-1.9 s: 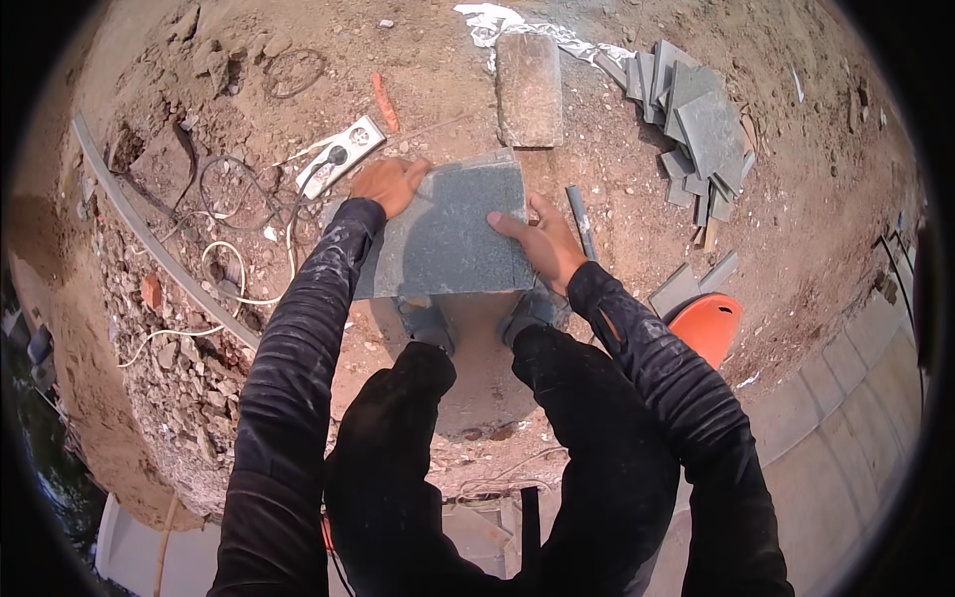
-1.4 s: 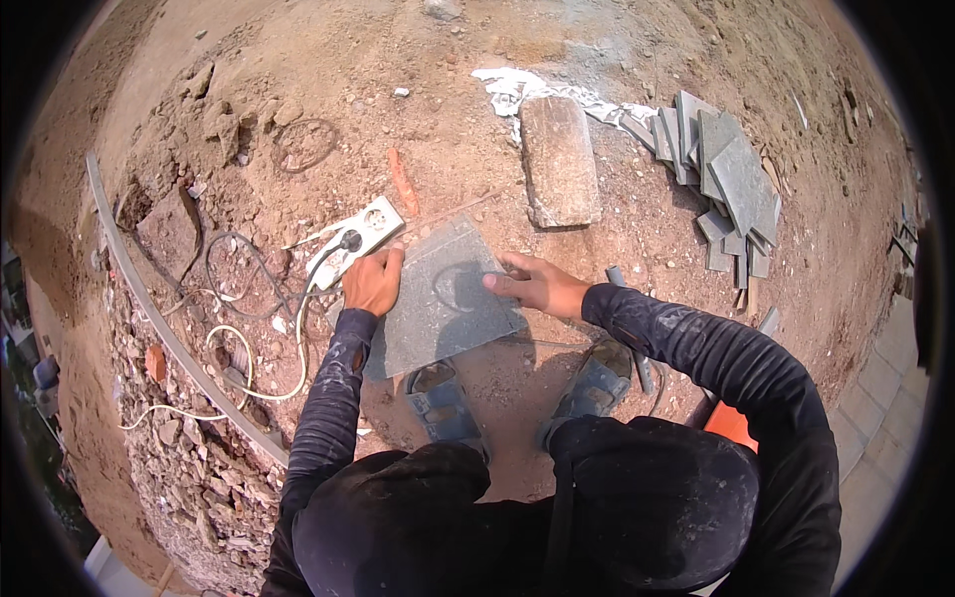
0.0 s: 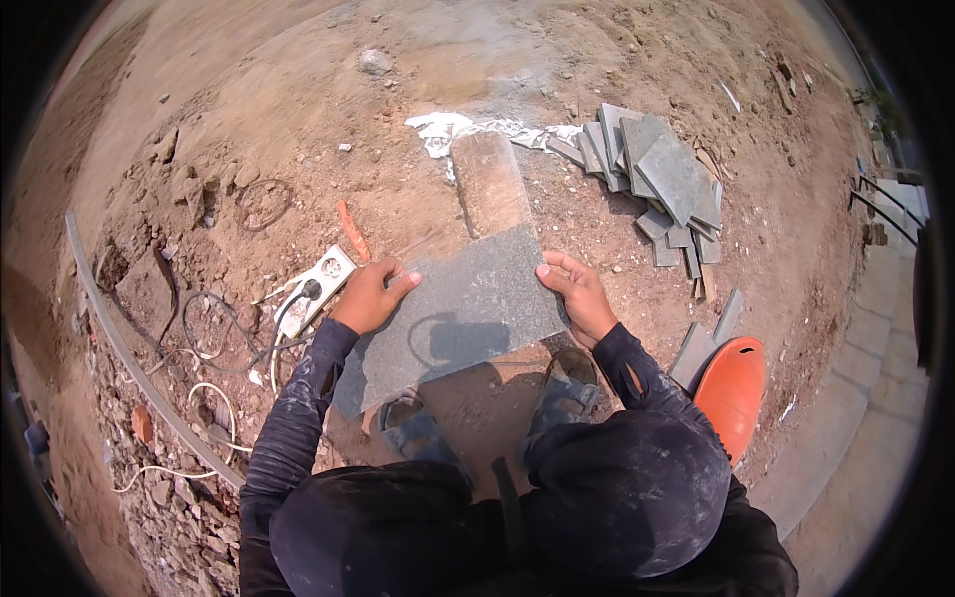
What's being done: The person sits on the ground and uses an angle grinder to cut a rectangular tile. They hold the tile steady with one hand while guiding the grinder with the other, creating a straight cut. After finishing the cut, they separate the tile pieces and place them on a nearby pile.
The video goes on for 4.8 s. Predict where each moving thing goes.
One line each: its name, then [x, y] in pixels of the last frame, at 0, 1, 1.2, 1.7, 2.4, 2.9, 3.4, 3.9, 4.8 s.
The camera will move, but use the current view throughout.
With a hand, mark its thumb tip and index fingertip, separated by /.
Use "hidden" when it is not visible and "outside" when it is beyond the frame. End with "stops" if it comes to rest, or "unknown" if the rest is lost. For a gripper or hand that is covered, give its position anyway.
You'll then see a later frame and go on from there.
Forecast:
grey rectangular tile: [460, 309] [485, 215] stops
teal corded angle grinder: hidden hidden [819, 500] [798, 492] [688, 382] [690, 288] [736, 248] [838, 303] [645, 216]
left hand: [418, 277]/[397, 282] [484, 137]/[478, 136] [601, 189]/[589, 182] [640, 270]/[635, 261] [684, 388]/[666, 372] [699, 299]/[672, 275] [688, 325]/[669, 294] [739, 391]/[727, 336] [546, 315]/[538, 268]
right hand: [541, 269]/[533, 262] [654, 449]/[657, 449] [657, 460]/[657, 472] [678, 457]/[664, 460] [632, 442]/[655, 428] [673, 334]/[644, 300] [709, 267]/[697, 244] [795, 307]/[786, 288] [614, 226]/[603, 219]

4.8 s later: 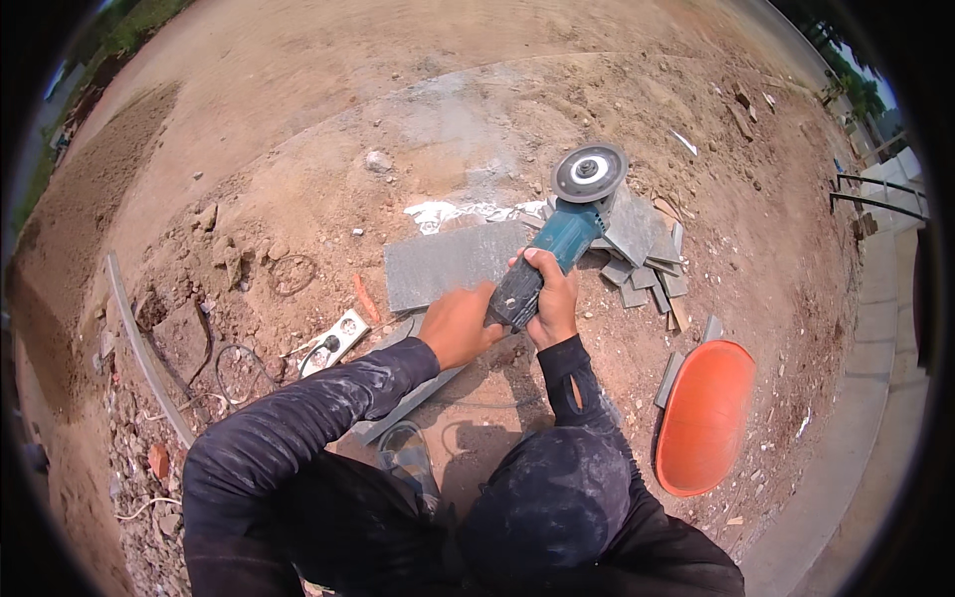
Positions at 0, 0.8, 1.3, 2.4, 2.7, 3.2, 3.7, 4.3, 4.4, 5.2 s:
teal corded angle grinder: [561, 239] [634, 250] [581, 233] [638, 250] [620, 235] [496, 250] [495, 224] stops
left hand: [494, 325]/[486, 292] [615, 323]/[610, 315] [596, 320]/[569, 295] [538, 432]/[531, 444] [476, 421]/[474, 417] [404, 278]/[384, 284] [453, 286]/[429, 237] [461, 290]/[443, 239] stops
right hand: [532, 248]/[527, 246] [618, 264]/[604, 264] [566, 264]/[568, 264] [620, 303]/[622, 291] [608, 281]/[615, 267] [487, 294]/[513, 273] [482, 266]/[508, 246] stops

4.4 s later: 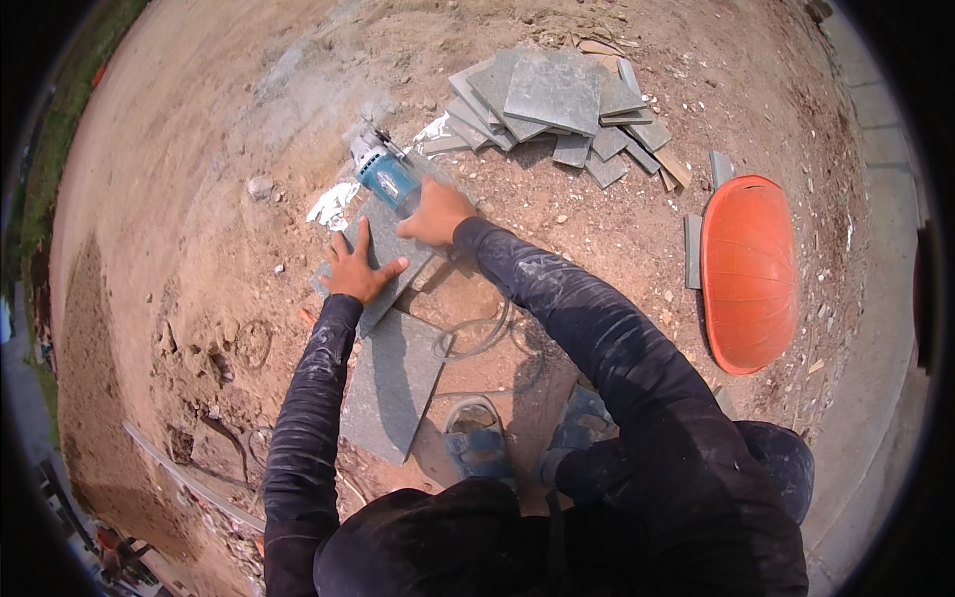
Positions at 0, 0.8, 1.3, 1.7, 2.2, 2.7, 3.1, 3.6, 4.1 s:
teal corded angle grinder: [389, 178] [389, 177] [390, 177] [391, 179] [394, 183] [397, 185] [400, 187] [404, 191] [411, 197]
right hand: [405, 231]/[429, 192] [406, 231]/[432, 191] [406, 229]/[434, 195] [408, 232]/[436, 196] [411, 237]/[437, 198] [415, 238]/[442, 201] [418, 246]/[443, 203] [423, 244]/[449, 207] [428, 248]/[453, 209]

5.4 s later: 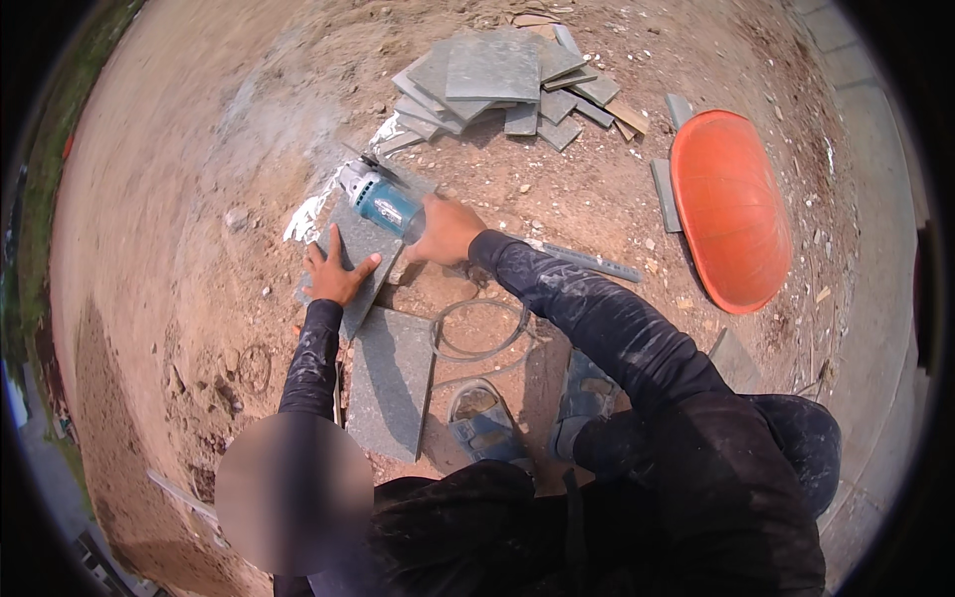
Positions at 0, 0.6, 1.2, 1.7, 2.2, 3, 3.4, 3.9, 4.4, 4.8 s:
teal corded angle grinder: [388, 206] [396, 210] [406, 216] [415, 221] [422, 224] [430, 230] [430, 230] [433, 230] [429, 228] [426, 225]
right hand: [414, 254]/[434, 210] [427, 259]/[444, 216] [435, 267]/[452, 224] [441, 273]/[459, 231] [450, 278]/[465, 228] [459, 282]/[472, 235] [462, 283]/[474, 238] [463, 285]/[478, 240] [459, 282]/[472, 234] [457, 278]/[472, 233]

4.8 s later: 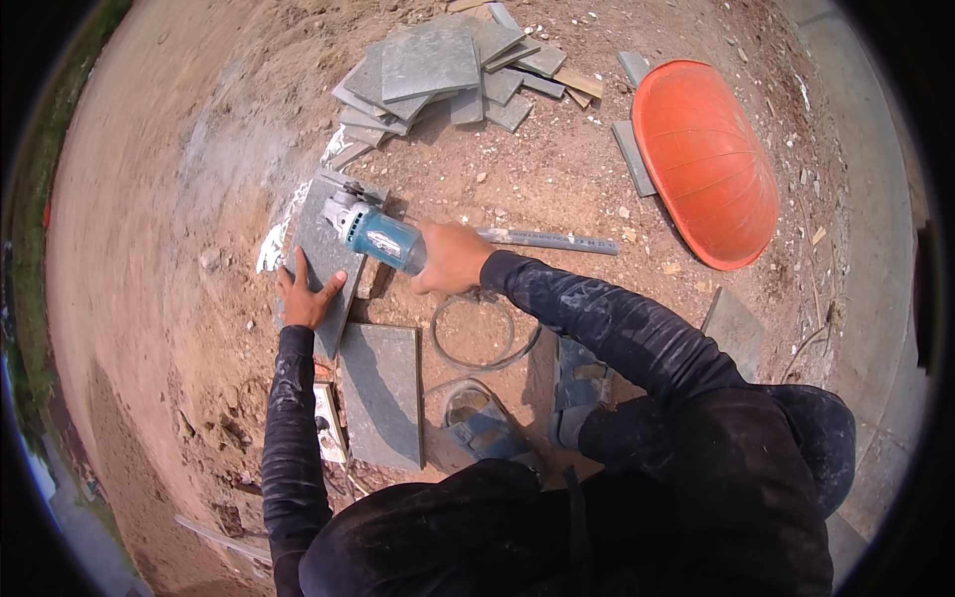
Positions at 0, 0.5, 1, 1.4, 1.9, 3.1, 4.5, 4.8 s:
teal corded angle grinder: [382, 237] [374, 233] [367, 231] [360, 224] [354, 224] [342, 218] [341, 217] [330, 213]
right hand: [421, 285]/[431, 236] [414, 282]/[421, 232] [404, 280]/[414, 229] [398, 275]/[409, 230] [390, 273]/[402, 228] [374, 267]/[391, 222] [373, 265]/[390, 221] [361, 259]/[377, 216]

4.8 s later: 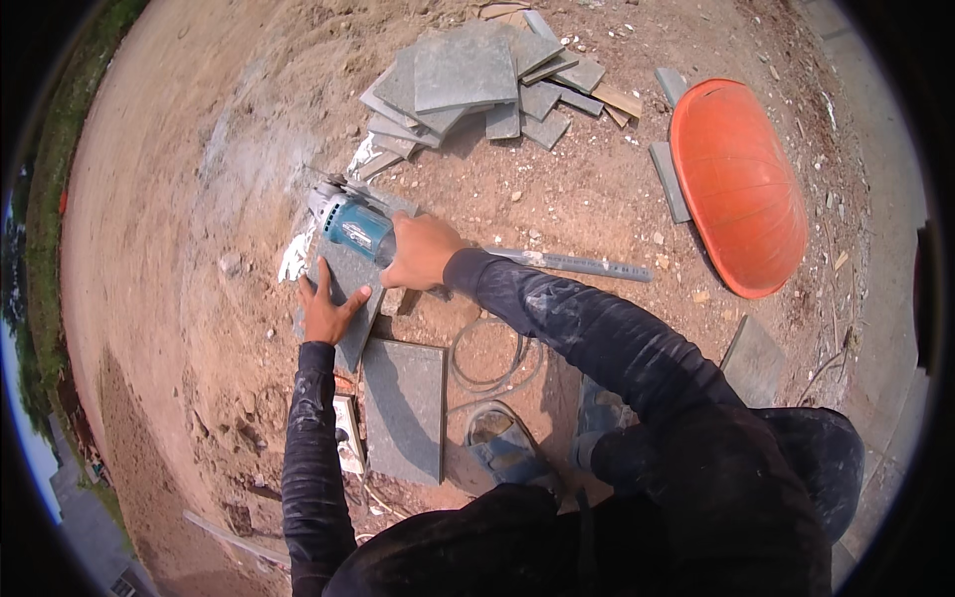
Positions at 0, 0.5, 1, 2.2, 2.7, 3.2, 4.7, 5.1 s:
teal corded angle grinder: [360, 228] [337, 218] stops
right hand: [391, 278]/[408, 233] [362, 264]/[380, 220] [362, 263]/[376, 215] [367, 262]/[379, 219] [364, 259]/[381, 225] [365, 259]/[383, 225] [376, 265]/[394, 228] [376, 266]/[385, 228]

